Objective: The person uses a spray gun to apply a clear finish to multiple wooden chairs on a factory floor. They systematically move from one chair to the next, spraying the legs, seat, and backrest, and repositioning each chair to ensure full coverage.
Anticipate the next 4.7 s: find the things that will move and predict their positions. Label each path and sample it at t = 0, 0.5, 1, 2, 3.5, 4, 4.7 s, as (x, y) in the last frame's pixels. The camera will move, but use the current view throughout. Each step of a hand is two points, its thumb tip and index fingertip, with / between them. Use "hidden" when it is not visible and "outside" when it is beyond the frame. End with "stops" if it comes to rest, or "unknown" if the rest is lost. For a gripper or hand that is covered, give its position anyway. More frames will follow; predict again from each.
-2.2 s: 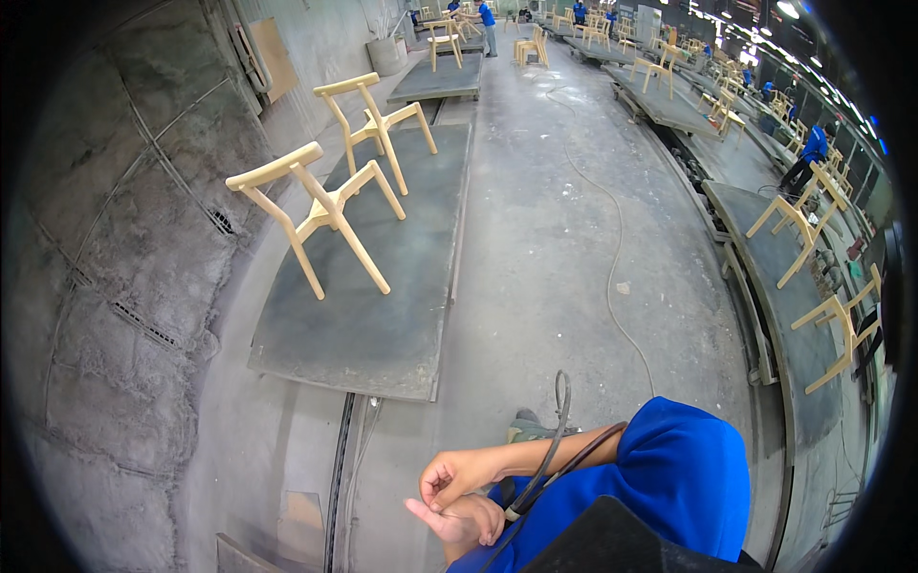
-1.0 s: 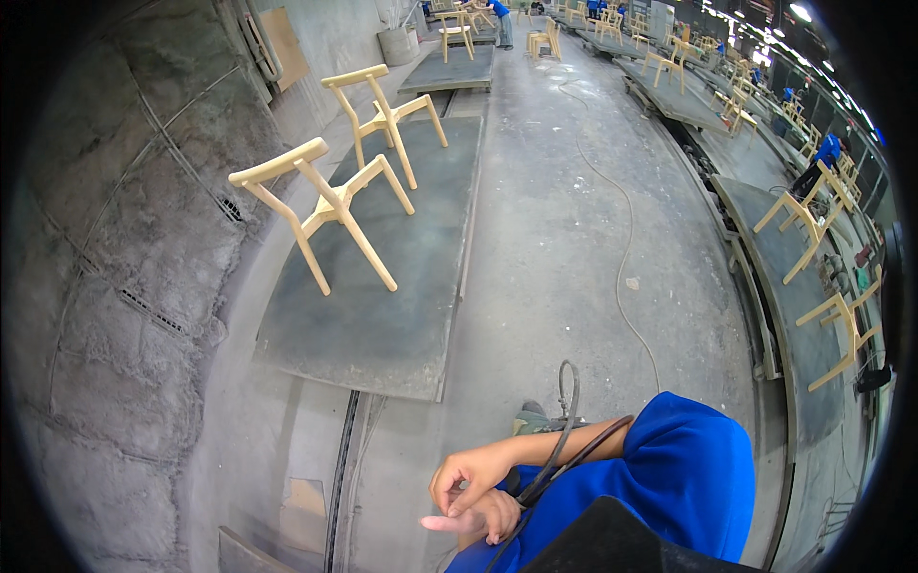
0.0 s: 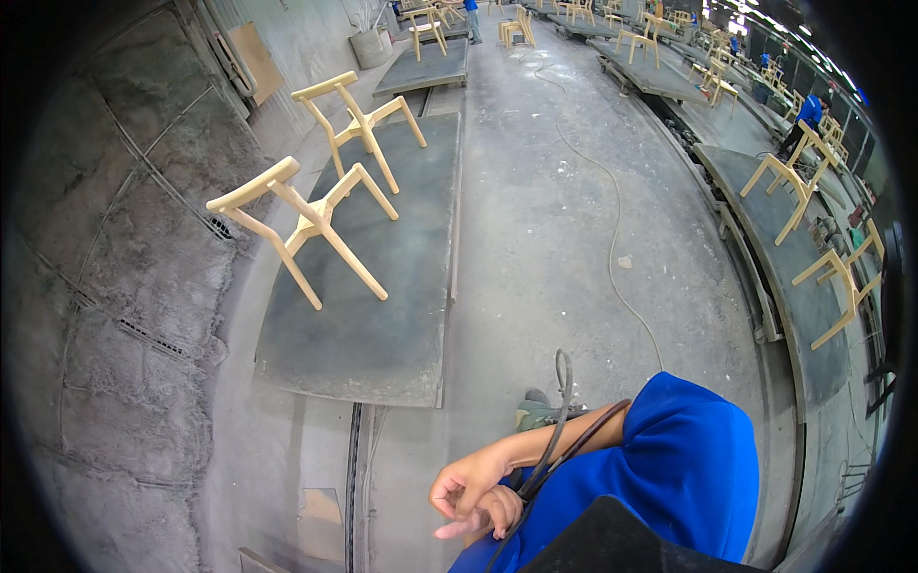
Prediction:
left hand: (417, 503)/(489, 507) (415, 498)/(489, 499) (404, 488)/(479, 491) (416, 462)/(487, 461) (424, 431)/(494, 422) (423, 406)/(492, 404) (434, 366)/(498, 371)
right hand: (460, 523)/(461, 517) (456, 501)/(454, 499) (453, 482)/(456, 475) (454, 466)/(456, 464) (468, 438)/(462, 445) (466, 428)/(463, 434) (474, 398)/(470, 403)

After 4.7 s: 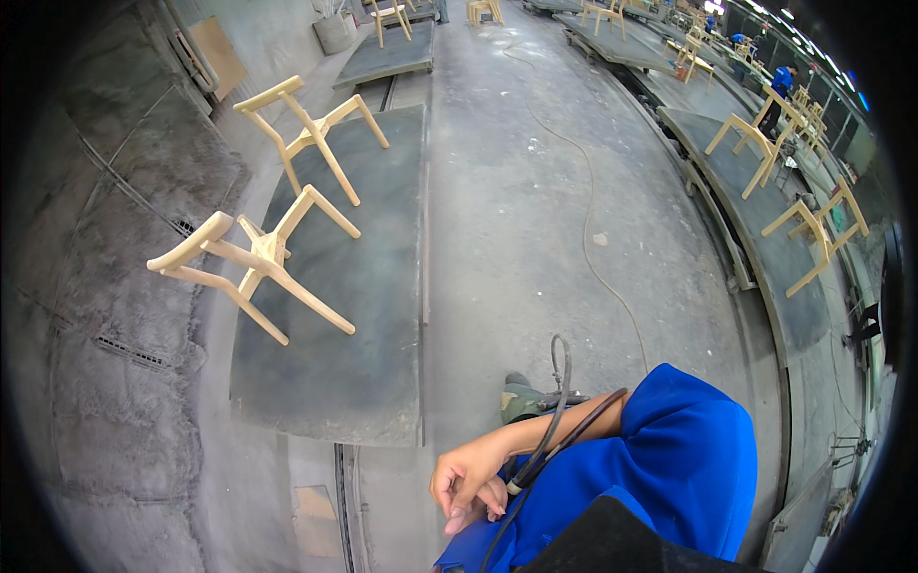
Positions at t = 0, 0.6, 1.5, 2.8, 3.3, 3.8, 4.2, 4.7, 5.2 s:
light wooden chair frame: (264, 254) (264, 254) (264, 254) (264, 254) (275, 249) (288, 197) (274, 193) (248, 311) (223, 335)
metal spray gun: hidden hidden hidden (397, 199) (386, 164) (334, 148) (365, 182) (399, 225) (280, 282)
paired spray gun hoses: (531, 467) (531, 467) (531, 467) (421, 238) (412, 191) (383, 165) (410, 204) (431, 235) (359, 292)
left hand: (411, 479)/(479, 479) (432, 407)/(498, 412) (433, 291)/(469, 273) (207, 255)/(170, 237) (215, 285)/(197, 275) (262, 177)/(239, 166) (197, 188)/(175, 164) (318, 309)/(311, 328) (295, 315)/(294, 325)
right hand: (456, 515)/(453, 516) (461, 444)/(454, 447) (445, 235)/(455, 246) (394, 184)/(389, 200) (385, 147)/(379, 165) (341, 132)/(330, 154) (362, 167)/(360, 183) (389, 215)/(397, 226) (279, 269)/(280, 282)

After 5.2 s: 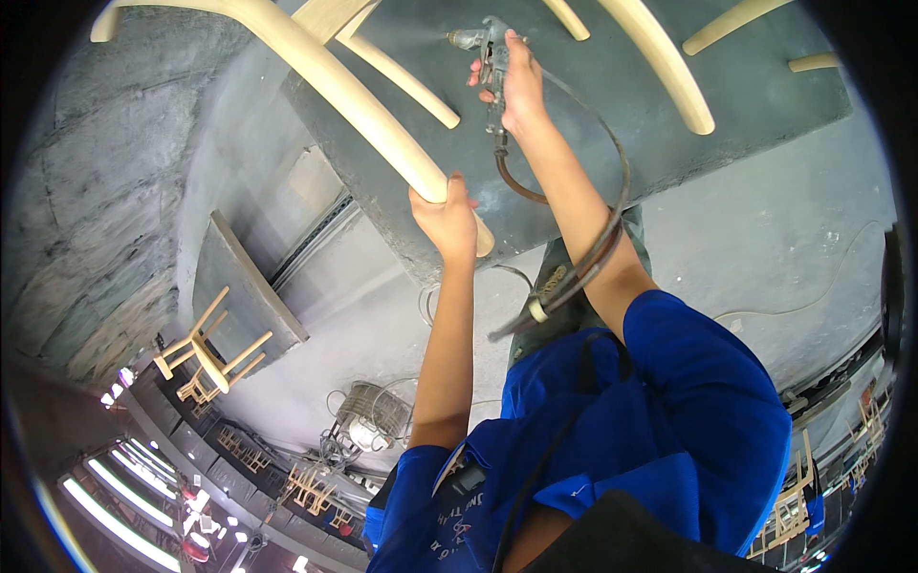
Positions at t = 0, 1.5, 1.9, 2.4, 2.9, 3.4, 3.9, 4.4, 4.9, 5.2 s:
light wooden chair frame: (323, 26) (345, 4) outside (368, 25) (387, 44) (403, 46) (459, 88) (518, 58) (502, 51) (502, 51)
metal spray gun: (492, 57) (581, 64) (502, 173) (638, 197) hidden hidden (855, 295) (834, 398) (749, 250) (740, 271)
paired spray gun hoses: (559, 291) (567, 305) (591, 436) (528, 561) outside outside (679, 458) (687, 479) (650, 316) (645, 368)
left hand: (456, 174)/(439, 178) (428, 161)/(418, 167) (432, 169)/(423, 174) (471, 209)/(461, 213) (495, 231)/(482, 230) (503, 230)/(489, 228) (490, 253)/(485, 240) (501, 181)/(496, 171) (526, 376)/(519, 361) (519, 398)/(513, 390)
right hand: (514, 37)/(494, 51) (596, 63)/(584, 49) (520, 180)/(509, 122) (656, 281)/(665, 58) unknown

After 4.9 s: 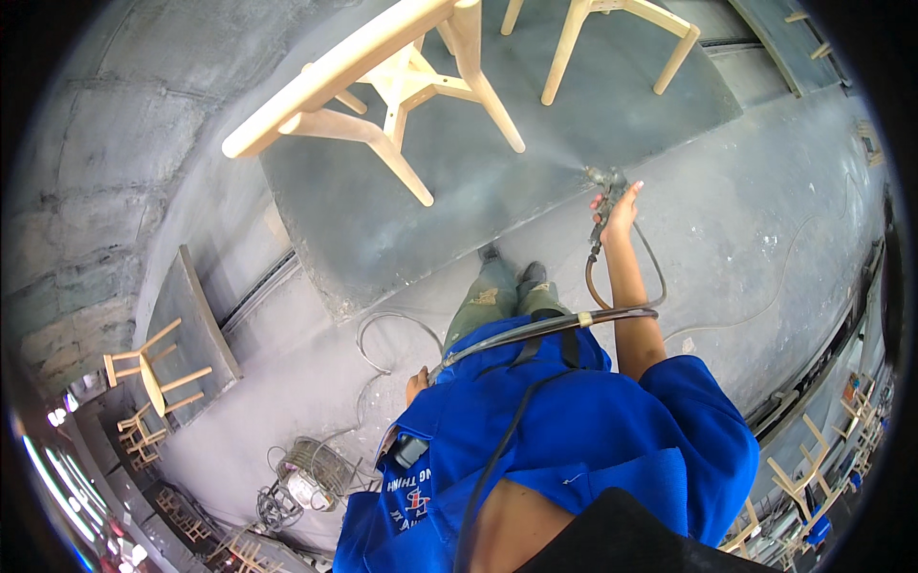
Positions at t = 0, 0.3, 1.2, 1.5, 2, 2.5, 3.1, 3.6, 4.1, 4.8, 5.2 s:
light wooden chair frame: (399, 74) (399, 74) (399, 74) (399, 74) (399, 74) (399, 74) (398, 128) (409, 105) stops
metal spray gun: (610, 193) (602, 209) (494, 257) (516, 259) (337, 206) (659, 273) (574, 314) (709, 228) (681, 190) (608, 204) (559, 214)
paired spray gun hoses: (559, 322) (549, 354) (442, 336) (451, 375) (495, 413) (473, 440) (525, 393) (548, 402) (555, 350) (553, 354) (497, 362)
left hand: (434, 379)/(427, 365) (415, 374)/(410, 370) (332, 361)/(339, 382) (350, 336)/(353, 357) (361, 320)/(370, 339) (350, 261)/(344, 237) (315, 269)/(301, 227) (507, 100)/(451, 57) (451, 311)/(451, 322) (424, 362)/(428, 370) (388, 333)/(386, 349)
right hand: (642, 181)/(608, 187) (637, 200)/(598, 202) (529, 244)/(495, 244) (569, 275)/(503, 238) (232, 221)/(380, 199) (661, 310)/(659, 245) (583, 323)/(553, 309) (708, 317)/(692, 218) (738, 227)/(647, 182) (641, 198)/(600, 200) (606, 216)/(549, 213)

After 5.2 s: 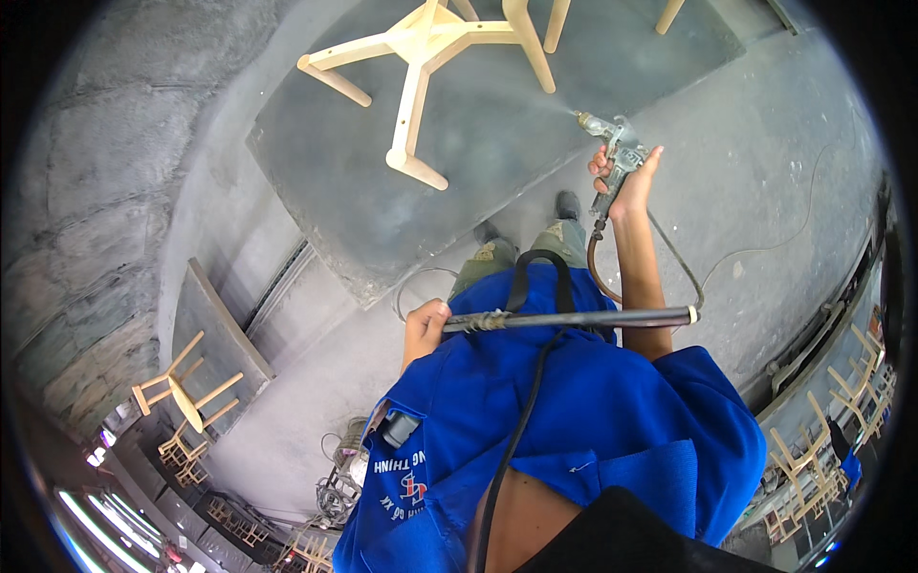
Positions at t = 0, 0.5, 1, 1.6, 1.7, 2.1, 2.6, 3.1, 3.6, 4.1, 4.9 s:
light wooden chair frame: (427, 34) (427, 34) (427, 34) (427, 34) (427, 34) (427, 34) (427, 34) (427, 34) (427, 34) (421, 61) (412, 79)
metal spray gun: (617, 150) (552, 203) (528, 209) (458, 128) (466, 134) (521, 107) (543, 134) (561, 71) (560, 116) (611, 174) outside
paired spray gun hoses: (574, 319) (519, 347) (501, 314) (486, 274) (483, 267) (487, 271) (491, 263) (517, 272) (534, 261) (594, 301) (662, 208)
left hand: (447, 304)/(445, 323) (412, 308)/(410, 327) (406, 320)/(404, 340) (414, 298)/(415, 319) (404, 296)/(407, 319) (405, 293)/(406, 316) (403, 280)/(406, 303) (392, 250)/(409, 270) (424, 223)/(420, 220) (416, 157)/(412, 158) (511, 115)/(510, 120)
right hand: (666, 149)/(607, 149) (597, 193)/(535, 212) (545, 183)/(519, 202) (484, 115)/(451, 130) (491, 120)/(461, 133) (548, 116)/(511, 107) (574, 144)/(537, 129) (576, 66)/(545, 76) (582, 106)/(551, 114) (623, 159)/(599, 169) outside

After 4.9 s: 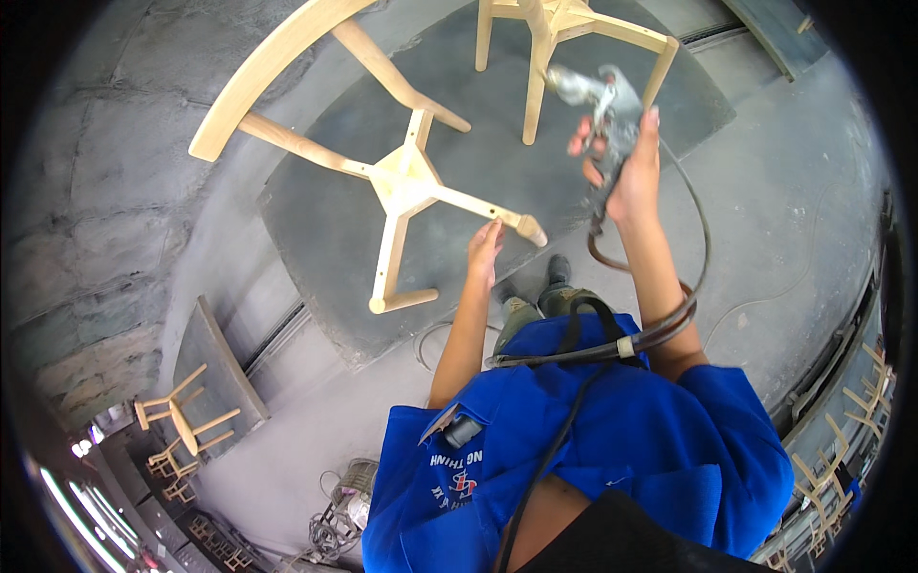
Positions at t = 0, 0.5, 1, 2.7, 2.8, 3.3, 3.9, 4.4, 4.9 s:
metal spray gun: (608, 117) (537, 139) (576, 183) (511, 351) (483, 348) (479, 367) (478, 301) (458, 265) (501, 259)
paired spray gun hoses: (595, 352) (563, 312) (558, 339) (460, 473) (449, 468) (446, 459) (427, 437) (426, 408) (428, 401)
left hand: (492, 222)/(494, 222) (486, 389)/(492, 399) (470, 396)/(463, 396) (389, 448)/(383, 436) (386, 450)/(379, 437) (386, 443)/(383, 429) (380, 448)/(374, 435) (375, 435)/(372, 423) (368, 420)/(375, 412)
right hand: (642, 107)/(587, 115) (552, 124)/(537, 140) (596, 169)/(578, 180) (501, 358)/(518, 339) (472, 355)/(482, 336) (481, 366)/(481, 364) (506, 300)/(477, 295) (484, 263)/(461, 261) (528, 274)/(500, 254)

